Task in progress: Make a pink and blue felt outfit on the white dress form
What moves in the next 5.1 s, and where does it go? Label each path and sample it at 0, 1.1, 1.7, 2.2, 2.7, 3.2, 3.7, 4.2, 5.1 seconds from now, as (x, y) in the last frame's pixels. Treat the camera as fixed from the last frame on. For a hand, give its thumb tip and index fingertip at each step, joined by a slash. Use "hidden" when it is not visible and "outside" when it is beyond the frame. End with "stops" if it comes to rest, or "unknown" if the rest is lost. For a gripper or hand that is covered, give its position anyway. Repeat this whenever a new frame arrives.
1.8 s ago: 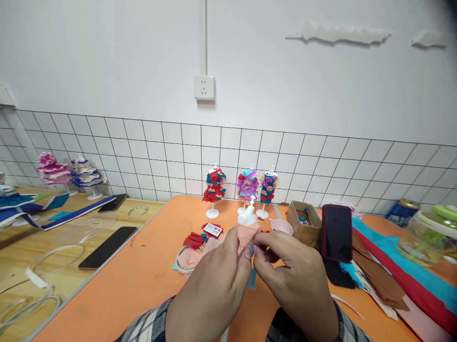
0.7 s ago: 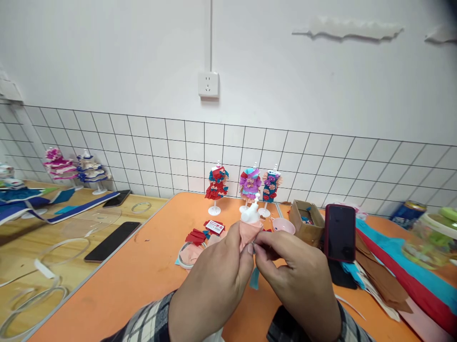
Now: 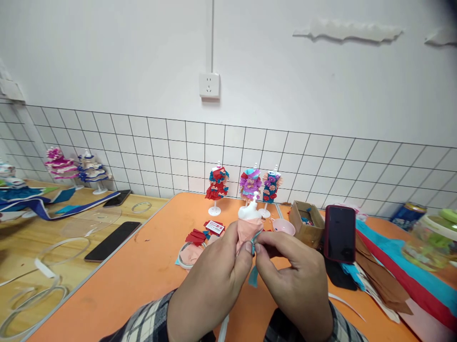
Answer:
white dress form with pink bodice: (248, 233) (246, 242) (246, 260) (247, 241) (249, 248) (240, 259) (244, 259) (238, 261) (236, 254)
light blue felt strip: (254, 260) (255, 276) (254, 254) (256, 274) (252, 265) (253, 254) (253, 252) (249, 246) (249, 249)
left hand: (250, 241)/(253, 244) (250, 247)/(252, 262) (251, 244)/(261, 259) (252, 248)/(249, 262) (253, 250)/(256, 265) (246, 239)/(256, 245) (252, 248)/(260, 251) (244, 236)/(258, 254) (235, 235)/(249, 259)
right hand: (262, 247)/(254, 251) (260, 253)/(250, 247) (261, 257)/(255, 256) (262, 253)/(253, 255) (259, 258)/(257, 264) (262, 264)/(260, 274) (260, 259)/(253, 263) (273, 258)/(256, 270) (261, 229)/(243, 229)

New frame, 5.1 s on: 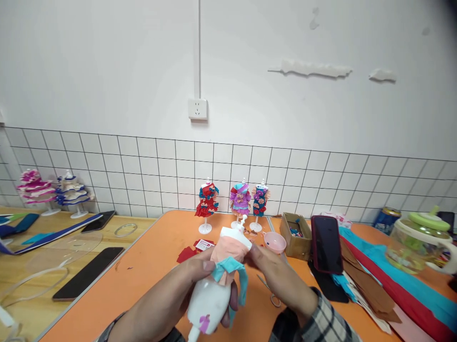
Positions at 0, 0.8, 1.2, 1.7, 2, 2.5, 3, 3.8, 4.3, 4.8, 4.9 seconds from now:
white dress form with pink bodice: (221, 276) (233, 286) (233, 273) (233, 270) (234, 268) (229, 265) (237, 289) (250, 304) (246, 302) (242, 282) (240, 275)
light blue felt strip: (233, 269) (237, 282) (239, 281) (244, 279) (241, 289) (238, 279) (258, 282) (278, 295) (274, 294) (253, 260) (248, 247)
left hand: (219, 255)/(235, 280) (238, 270)/(250, 272) (245, 291)/(243, 286) (247, 313)/(246, 266) (242, 269)/(246, 268) (234, 260)/(238, 251) (244, 282)/(247, 291) (252, 305)/(253, 323) (245, 297)/(263, 295) (238, 265)/(253, 283) (235, 257)/(250, 281)
right hand: (248, 246)/(232, 247) (240, 273)/(266, 217) (245, 268)/(267, 213) (248, 261)/(255, 219) (255, 257)/(257, 221) (242, 283)/(252, 285) (272, 276)/(277, 282) (305, 274)/(278, 241) (292, 262)/(277, 234) (265, 266)/(252, 263) (260, 258)/(249, 260)

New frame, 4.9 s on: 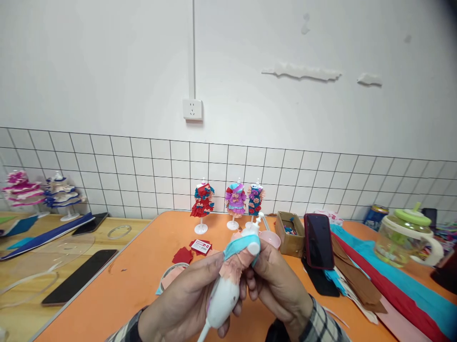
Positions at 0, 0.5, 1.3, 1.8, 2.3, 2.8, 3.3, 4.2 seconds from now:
white dress form with pink bodice: (233, 273) (232, 271) (233, 250) (228, 255) (209, 281) (199, 283) (206, 276) (217, 267)
light blue felt strip: (241, 245) (240, 241) (231, 237) (227, 245) (225, 280) (216, 281) (223, 275) (231, 257)
left hand: (228, 255)/(242, 278) (231, 254)/(241, 274) (229, 246)/(230, 229) (222, 244)/(233, 242) (212, 281)/(225, 284) (205, 280)/(214, 279) unknown
right hand: (252, 255)/(242, 258) (242, 263)/(235, 250) (235, 250)/(232, 241) (241, 254)/(240, 251) (232, 296)/(229, 287) (225, 301)/(219, 304) (227, 286)/(224, 283) (228, 270)/(228, 263)

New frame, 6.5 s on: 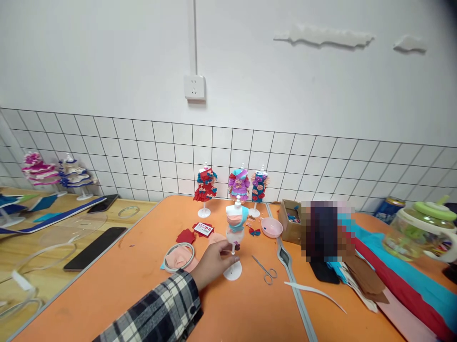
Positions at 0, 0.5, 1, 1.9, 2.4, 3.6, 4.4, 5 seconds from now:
white dress form with pink bodice: (236, 228) (238, 220) stops
small dark teal felt piece: hidden hidden outside (197, 274) (208, 268) (206, 257) stops
thin white tape roll: (179, 256) (179, 256) (179, 256) (182, 254) (198, 250) (194, 241) stops
long white tape strip: (316, 291) (316, 291) (316, 291) (316, 291) (316, 291) (293, 286) (203, 305) (199, 302)
left hand: (237, 259)/(239, 250) (237, 251)/(241, 252) (235, 252)/(230, 232) (180, 265)/(182, 267) (191, 259)/(194, 261) (194, 260)/(202, 255) (205, 270)/(207, 279) (207, 270)/(210, 270)

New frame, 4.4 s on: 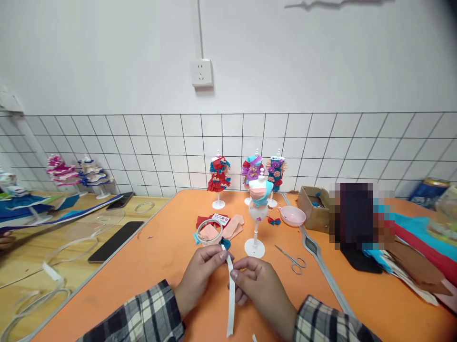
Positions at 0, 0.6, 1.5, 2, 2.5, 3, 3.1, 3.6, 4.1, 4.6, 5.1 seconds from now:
long white tape strip: (232, 290) (227, 288) (249, 303) (255, 305) (249, 312) (239, 319) (242, 318) (244, 307) (249, 308) (250, 301) (248, 303)
left hand: (229, 254)/(231, 265) (230, 255)/(234, 256) (241, 275)/(241, 296) (244, 282)/(251, 289) (238, 269)/(241, 278) (241, 282)/(238, 292) (241, 278)/(237, 289) (236, 264)/(229, 280) (237, 268)/(237, 277) (237, 264)/(240, 266) (244, 276)/(238, 288)
right hand: (229, 268)/(231, 274) (246, 269)/(243, 265) (247, 270)/(248, 277) (251, 271)/(250, 275) (241, 273)/(246, 275) (240, 287)/(244, 287) (240, 283)/(243, 286) (246, 275)/(246, 259) (239, 274)/(239, 277) (242, 267)/(245, 271) (239, 271)/(242, 272)

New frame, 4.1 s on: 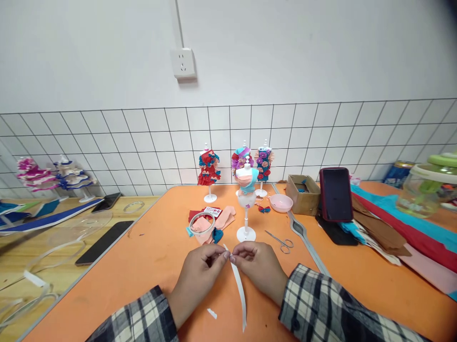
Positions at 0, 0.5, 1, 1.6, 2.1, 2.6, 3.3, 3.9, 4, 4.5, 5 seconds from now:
long white tape strip: (240, 286) (240, 279) (239, 281) (231, 272) (231, 282) (237, 279) (235, 271) (235, 269) (235, 269) (233, 266) (233, 264)
left hand: (229, 253)/(229, 261) (228, 249)/(231, 252) (234, 259)/(230, 271) (229, 255)/(228, 263) (232, 262)/(229, 272) (234, 258)/(234, 268) (227, 248)/(230, 255) (238, 261)/(235, 256) (238, 262)/(235, 256) (233, 257)/(233, 251) (235, 258)/(231, 250)
right hand: (231, 258)/(231, 261) (233, 251)/(236, 255) (230, 255)/(233, 257) (234, 252)/(235, 252) (235, 264)/(236, 268) (237, 257)/(236, 262) (235, 261)/(233, 257) stops

